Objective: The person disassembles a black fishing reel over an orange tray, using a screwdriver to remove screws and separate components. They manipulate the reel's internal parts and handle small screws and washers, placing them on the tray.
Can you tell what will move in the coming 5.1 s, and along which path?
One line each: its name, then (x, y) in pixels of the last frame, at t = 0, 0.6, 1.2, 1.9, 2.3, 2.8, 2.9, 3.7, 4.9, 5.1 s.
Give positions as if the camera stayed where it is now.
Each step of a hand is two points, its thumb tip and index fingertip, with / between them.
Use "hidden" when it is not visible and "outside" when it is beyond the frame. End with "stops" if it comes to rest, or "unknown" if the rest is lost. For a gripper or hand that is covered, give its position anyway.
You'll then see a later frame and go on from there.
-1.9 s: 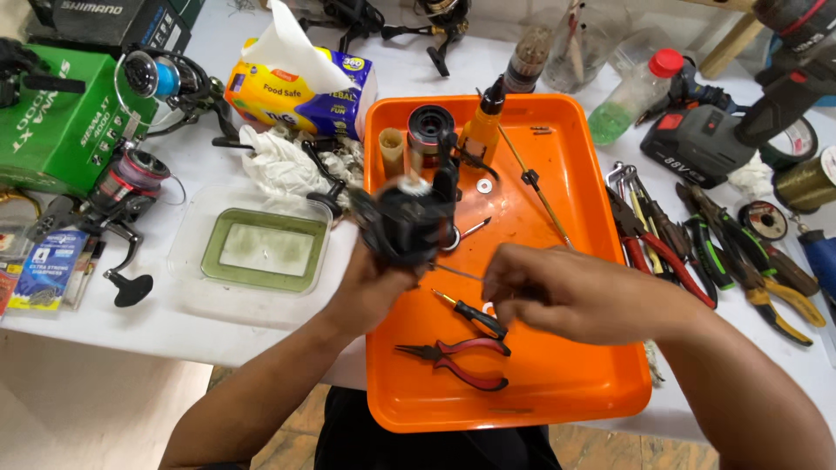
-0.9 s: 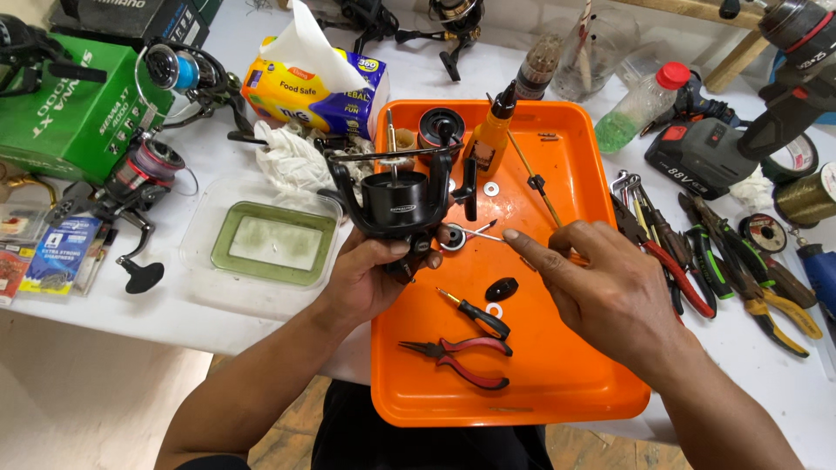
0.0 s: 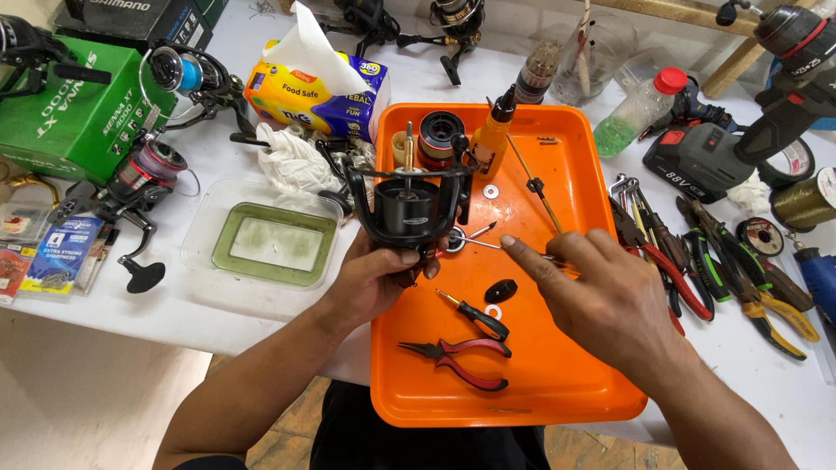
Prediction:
black fishing reel body: (406, 215) (419, 228) (409, 218) (408, 218) (407, 215) stops
screwdriver with clear orange handle: (509, 251) (529, 278) (523, 265) (528, 273) (524, 277) (525, 270) (526, 261) (525, 260) (522, 263) (521, 252)
left hand: (416, 265)/(434, 221) (431, 273)/(439, 237) (417, 269)/(436, 233) (421, 266)/(433, 221) (420, 258)/(427, 213) (420, 256)/(425, 213) (422, 255)/(427, 212) stops
right hand: (553, 258)/(508, 246) (521, 303)/(548, 283) (537, 290)/(552, 278) (541, 315)/(565, 285) (551, 313)/(576, 298) (551, 302)/(578, 294) (546, 295)/(569, 266) (550, 291)/(558, 263) (539, 286)/(568, 288) (540, 267)/(562, 262)

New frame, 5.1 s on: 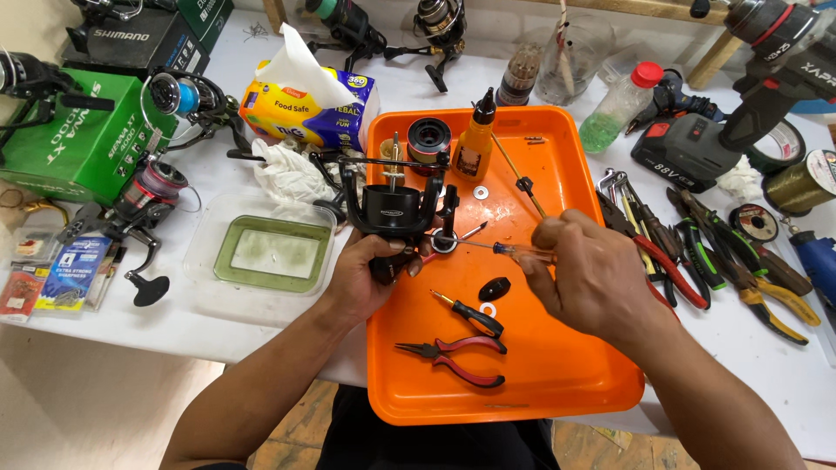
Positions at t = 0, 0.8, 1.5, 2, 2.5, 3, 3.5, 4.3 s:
black fishing reel body: (392, 214) (389, 215) (392, 216) (393, 216) (391, 216) (391, 216) (393, 217) (371, 209)
screwdriver with clear orange handle: (503, 248) (499, 259) (500, 263) (501, 256) (501, 257) (500, 256) (501, 260) (473, 285)
left hand: (410, 252)/(406, 212) (404, 254)/(410, 215) (403, 258)/(409, 211) (403, 258)/(412, 215) (400, 257)/(410, 215) (400, 257)/(409, 213) (402, 257)/(409, 212) (382, 235)/(410, 205)
right hand: (521, 261)/(544, 255) (522, 280)/(550, 288) (516, 290)/(551, 292) (513, 283)/(546, 272) (520, 276)/(551, 277) (510, 290)/(537, 264) (524, 268)/(543, 281) (496, 301)/(501, 286)

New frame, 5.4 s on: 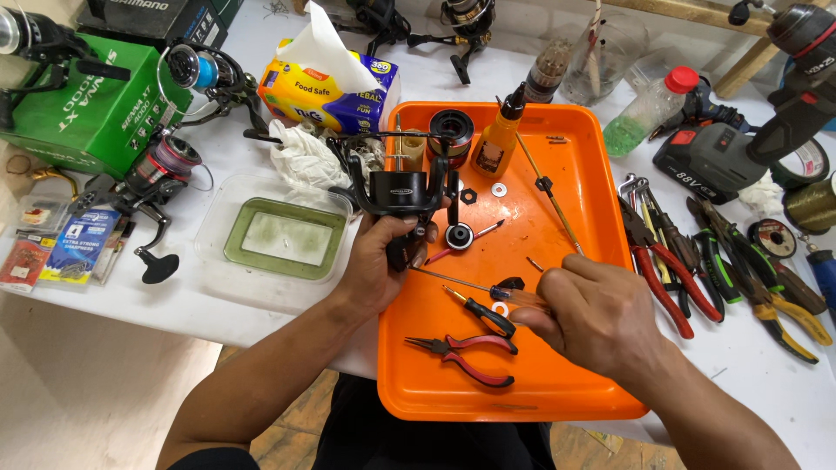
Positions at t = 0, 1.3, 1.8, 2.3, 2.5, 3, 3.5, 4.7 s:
screwdriver with clear orange handle: (499, 292) (503, 276) stops
right hand: (522, 320)/(556, 317) (525, 287)/(546, 279) (528, 298)/(553, 299) (518, 288)/(543, 277) (518, 300)/(549, 293) (524, 293)/(549, 293) (518, 306)/(544, 287) (529, 289)/(554, 301)

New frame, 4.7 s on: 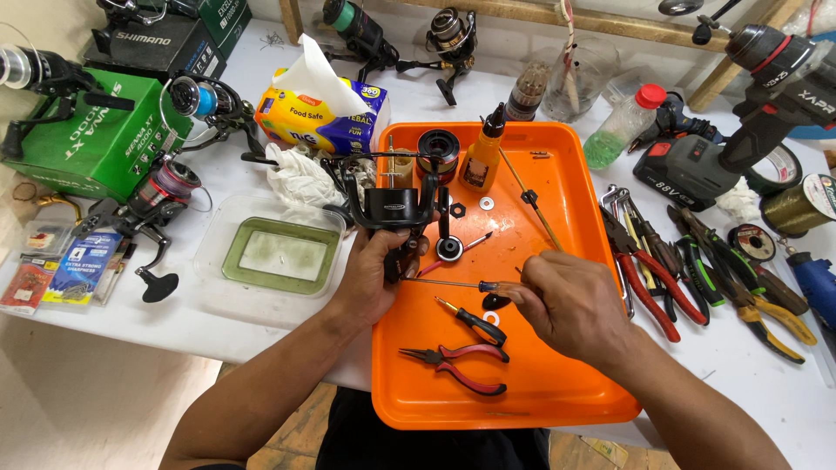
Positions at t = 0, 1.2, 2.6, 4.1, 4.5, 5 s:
screwdriver with clear orange handle: (489, 286) (488, 289) (487, 284) (456, 297) (462, 303) (498, 269)
left hand: (411, 237)/(409, 212) (412, 236)/(409, 214) (409, 235)/(404, 212) (416, 249)/(412, 224) (415, 257)/(410, 233) (428, 268)/(415, 229)
right hand: (512, 295)/(538, 306) (506, 309)/(530, 298) (502, 300)/(524, 287) (494, 305)/(455, 284) (468, 307)/(451, 314) (511, 285)/(493, 273)

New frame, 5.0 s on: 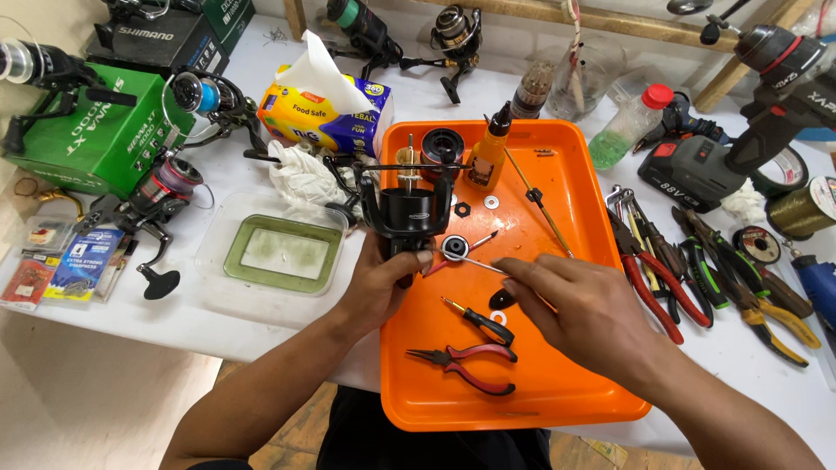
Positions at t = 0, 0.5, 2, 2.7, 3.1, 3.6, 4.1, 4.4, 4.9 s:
black fishing reel body: (406, 218) (415, 226) (423, 234) (427, 239) (423, 234) (428, 249) (420, 231) (424, 236) (384, 221)
screwdriver with clear orange handle: (502, 270) (483, 271) (481, 285) (477, 284) (464, 264) (485, 292) (456, 265) (456, 273) (484, 262)
left hand: (431, 268)/(418, 228) (430, 267)/(423, 234) (439, 267)/(434, 245) (440, 270)/(437, 226) (445, 271)/(437, 228) (445, 283)/(439, 240) (440, 267)/(430, 222) (435, 274)/(428, 234) (388, 257)/(416, 209)
right hand: (515, 286)/(497, 274) (501, 283)/(482, 270) (493, 294)/(493, 318) (486, 289)/(479, 310) (495, 271)/(469, 254) (488, 313)/(466, 310) (489, 283)/(458, 261) (477, 286)/(456, 280) (510, 277)/(486, 255)

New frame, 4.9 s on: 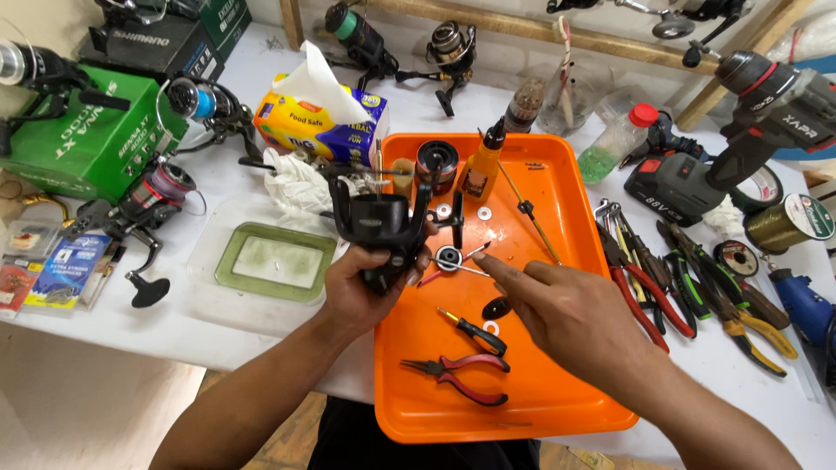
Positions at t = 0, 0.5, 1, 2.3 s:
black fishing reel body: (381, 231) (377, 232) (385, 233) (400, 239)
screwdriver with clear orange handle: (481, 273) (476, 276) (474, 275) (498, 299)
left hand: (385, 267)/(414, 219) (379, 269)/(417, 236) (387, 271)/(420, 240) (417, 279)/(434, 244)
right hand: (506, 288)/(482, 266) (507, 304)/(487, 279) (512, 298)/(487, 281) (517, 308)/(474, 284)

